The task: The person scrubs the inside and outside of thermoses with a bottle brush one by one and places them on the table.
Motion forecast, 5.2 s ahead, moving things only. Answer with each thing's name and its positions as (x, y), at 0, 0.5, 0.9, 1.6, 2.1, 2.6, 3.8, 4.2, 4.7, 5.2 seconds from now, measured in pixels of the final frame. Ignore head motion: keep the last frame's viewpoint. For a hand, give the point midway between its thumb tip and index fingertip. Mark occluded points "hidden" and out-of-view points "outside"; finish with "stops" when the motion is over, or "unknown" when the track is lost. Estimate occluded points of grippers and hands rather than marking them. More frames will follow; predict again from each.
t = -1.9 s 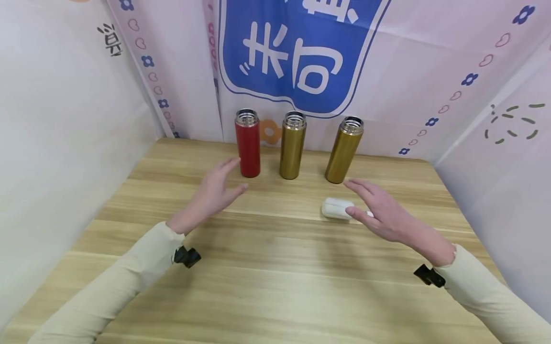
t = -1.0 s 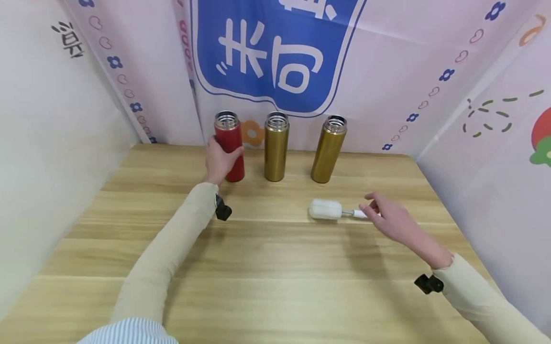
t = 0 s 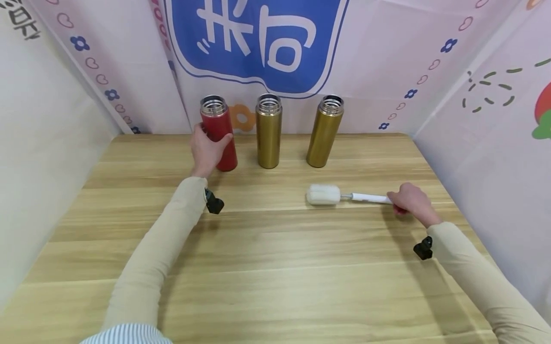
red thermos: (219, 135) (219, 134) (219, 134) (219, 134) (218, 134) (218, 135) (225, 153) (255, 175) (253, 185) (251, 188)
white sponge bottle brush: (356, 197) (353, 195) (352, 194) (349, 191) (354, 200) (359, 196) (365, 192) (361, 175) (363, 148) (355, 148)
right hand: (387, 204) (382, 198) (375, 190) (364, 180) (360, 180) (373, 171) (387, 160) (395, 142) (414, 121) (418, 117)

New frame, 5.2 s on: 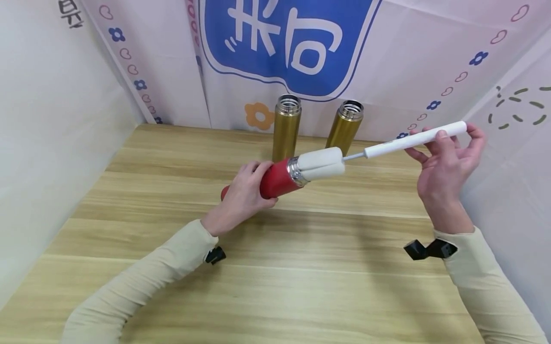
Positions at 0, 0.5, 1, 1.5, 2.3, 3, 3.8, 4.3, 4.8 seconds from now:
red thermos: (266, 184) (269, 185) (268, 187) (271, 188) (289, 189) (285, 187) (273, 185) (265, 185) (264, 185)
white sponge bottle brush: (375, 151) (374, 154) (362, 158) (352, 166) (338, 174) (332, 172) (349, 162) stops
left hand: (269, 182) (274, 184) (274, 185) (278, 187) (294, 188) (290, 187) (278, 186) (272, 185) (272, 186)
right hand: (441, 126) (436, 129) (422, 133) (410, 140) (365, 158) (357, 158) (409, 133) (415, 129) (412, 133)

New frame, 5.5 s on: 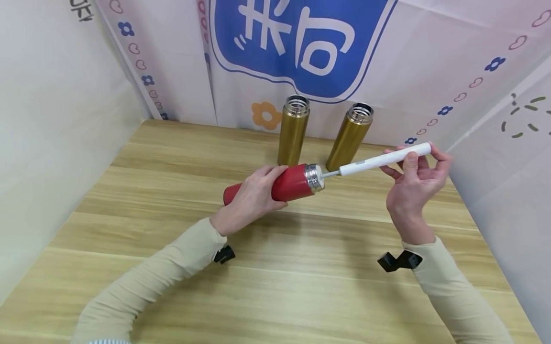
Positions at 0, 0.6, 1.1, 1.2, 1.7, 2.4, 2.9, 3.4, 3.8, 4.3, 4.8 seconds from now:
red thermos: (274, 187) (286, 188) (288, 187) (282, 187) (271, 188) (266, 188) (266, 189) (265, 189) (268, 189) (284, 191) (288, 192)
white sponge bottle brush: (347, 170) (338, 172) (336, 175) (332, 176) (344, 174) (356, 171) (359, 170) (350, 174) (344, 176) (335, 180) (340, 179)
left hand: (280, 186) (294, 188) (293, 187) (288, 186) (278, 189) (273, 189) (273, 190) (275, 189) (276, 190) (290, 189) (295, 190)
right hand: (411, 147) (369, 157) (365, 160) (374, 158) (406, 153) (419, 150) (421, 149) (412, 154) (405, 157) (380, 161) (369, 164)

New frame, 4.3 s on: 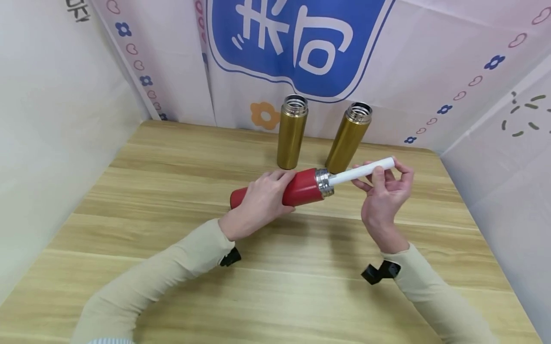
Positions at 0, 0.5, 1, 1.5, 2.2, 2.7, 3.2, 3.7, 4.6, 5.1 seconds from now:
red thermos: (282, 191) (287, 192) (269, 189) (268, 189) (268, 191) (271, 191) (287, 191) (274, 190) (267, 193) (268, 191)
white sponge bottle brush: (333, 180) (339, 179) (340, 175) (354, 172) (347, 175) (338, 178) (339, 178) (330, 179) (349, 175) (344, 175)
left hand: (288, 189) (294, 190) (276, 189) (276, 189) (277, 189) (280, 190) (296, 190) (282, 190) (275, 193) (277, 191)
right hand: (379, 161) (367, 164) (400, 155) (416, 152) (409, 155) (396, 158) (361, 163) (384, 158) (407, 153) (404, 154)

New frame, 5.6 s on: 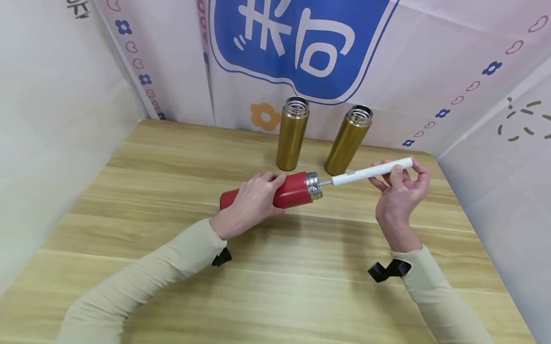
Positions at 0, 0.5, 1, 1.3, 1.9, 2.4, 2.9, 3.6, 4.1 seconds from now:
red thermos: (271, 194) (288, 194) (275, 193) (272, 195) (271, 194) (270, 195) (291, 197) (275, 199) (270, 200)
white sponge bottle brush: (337, 181) (338, 179) (336, 182) (344, 179) (352, 177) (344, 181) (342, 182) (340, 185) (354, 182)
left hand: (281, 193) (295, 194) (283, 194) (280, 194) (279, 195) (280, 195) (298, 197) (282, 198) (278, 199)
right hand: (392, 160) (358, 165) (392, 161) (401, 158) (410, 157) (401, 162) (363, 168) (395, 165) (410, 162)

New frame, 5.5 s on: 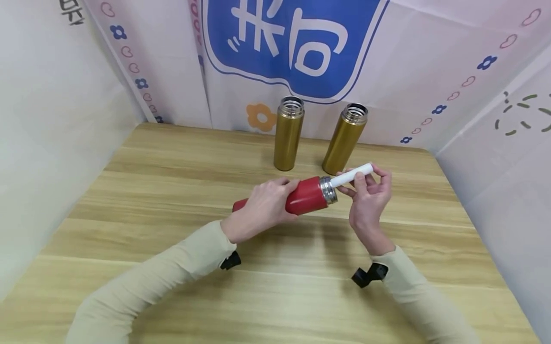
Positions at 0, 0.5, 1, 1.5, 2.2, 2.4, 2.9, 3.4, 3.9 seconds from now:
red thermos: (286, 200) (270, 199) (265, 199) (241, 199) (276, 201) (278, 198) (270, 187) stops
white sponge bottle brush: (336, 182) (336, 179) (352, 173) (391, 165) (338, 166) (335, 174) (323, 205) (322, 214) (319, 214)
left hand: (292, 199) (276, 198) (272, 197) (246, 190) (269, 187) (269, 183) (258, 171) (253, 170) (258, 179)
right hand: (355, 166) (389, 156) (404, 152) (430, 166) (375, 167) (373, 172) (361, 186) (358, 192) (356, 193)

